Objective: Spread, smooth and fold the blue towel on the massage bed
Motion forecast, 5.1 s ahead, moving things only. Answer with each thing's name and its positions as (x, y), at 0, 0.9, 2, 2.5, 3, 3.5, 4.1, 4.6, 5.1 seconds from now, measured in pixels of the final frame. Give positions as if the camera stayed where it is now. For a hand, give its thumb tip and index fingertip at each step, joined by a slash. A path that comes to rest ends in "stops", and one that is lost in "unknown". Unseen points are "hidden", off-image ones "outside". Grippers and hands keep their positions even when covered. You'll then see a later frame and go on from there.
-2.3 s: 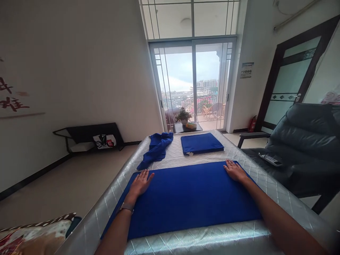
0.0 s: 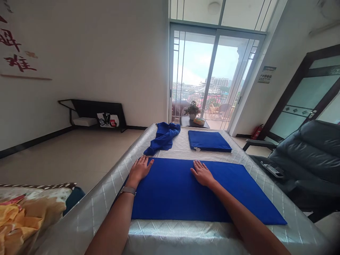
left hand: (152, 160)/(147, 156) (152, 161)/(147, 156) (192, 182)/(187, 171) (144, 181)/(139, 172) (142, 179)/(132, 171) (202, 198)/(200, 183) (141, 199)/(140, 186) (138, 200)/(128, 182) (136, 196)/(127, 182)
right hand: (190, 168)/(193, 161) (236, 169)/(238, 164) (203, 179)/(203, 171) (245, 186)/(244, 177) (248, 185)/(247, 178) (198, 199)/(196, 184) (235, 200)/(236, 187) (250, 198)/(252, 188) (258, 199)/(260, 190)

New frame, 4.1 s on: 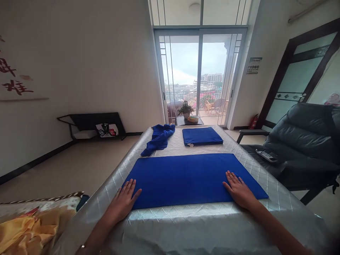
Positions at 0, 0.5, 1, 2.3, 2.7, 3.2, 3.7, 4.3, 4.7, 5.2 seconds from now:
left hand: (141, 194)/(139, 183) (138, 195)/(128, 181) (135, 191)/(128, 181) (192, 183)/(189, 172) (160, 181)/(157, 172) (139, 182)/(134, 173) (140, 181)/(134, 174) (138, 181)/(135, 173) (139, 178)/(131, 173) (191, 161)/(187, 157)
right hand: (225, 184)/(226, 173) (238, 181)/(241, 173) (246, 181)/(249, 174) (189, 180)/(190, 170) (220, 175)/(221, 167) (243, 174)/(245, 169) (194, 169)/(194, 162) unknown

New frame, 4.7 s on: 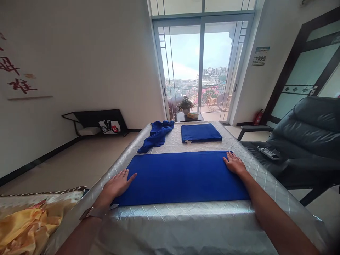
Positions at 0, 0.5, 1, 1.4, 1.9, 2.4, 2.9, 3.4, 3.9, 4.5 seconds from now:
left hand: (135, 175)/(127, 170) (187, 159)/(184, 154) (164, 158)/(160, 153) (145, 158)/(141, 155) (143, 157)/(139, 155) (144, 157)/(139, 155) (144, 158)/(139, 155) (143, 158)/(139, 155) (142, 157)/(137, 153) (222, 197)/(218, 192)
right hand: (224, 158)/(228, 153) (224, 158)/(228, 153) (224, 158)/(227, 153) (224, 158)/(228, 153) (225, 158)/(228, 153) (194, 161)/(195, 155) (200, 158)/(201, 152) (228, 156)/(230, 151) (232, 151)/(231, 149) (231, 151)/(231, 152)

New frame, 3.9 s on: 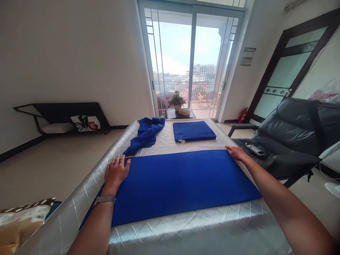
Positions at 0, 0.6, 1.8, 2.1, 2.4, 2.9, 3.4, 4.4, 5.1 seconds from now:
blue towel with white tag: (178, 181) (178, 181) (178, 181) (179, 181) (189, 180) (191, 178) (181, 180) (166, 187) (149, 176)
left hand: (128, 161)/(123, 156) (224, 203)/(218, 196) (275, 204)/(280, 210) unknown
right hand: (227, 149)/(224, 147) (225, 150)/(224, 150) (226, 150)/(226, 149) (226, 149)/(226, 148) (233, 148)/(232, 147) (232, 142)/(231, 143) (173, 141)/(172, 140) (136, 157)/(135, 157) (167, 134)/(163, 131)

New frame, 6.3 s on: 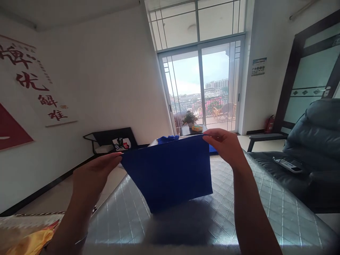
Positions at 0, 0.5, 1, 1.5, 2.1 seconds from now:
blue towel with white tag: (172, 171) (168, 180) (195, 170) (189, 168) (182, 187)
right hand: (203, 137)/(204, 134) (204, 134)/(206, 132) (225, 123)/(229, 122) (176, 139)/(175, 137) (214, 207)/(211, 208)

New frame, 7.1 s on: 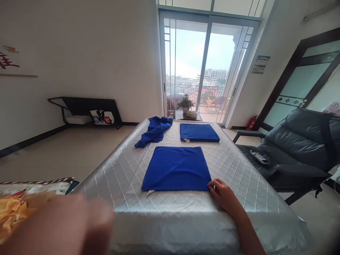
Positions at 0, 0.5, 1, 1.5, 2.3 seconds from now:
right hand: (210, 186)/(207, 187) (210, 186)/(207, 187) (210, 186)/(207, 187) (208, 187)/(203, 179) (207, 186)/(204, 176)

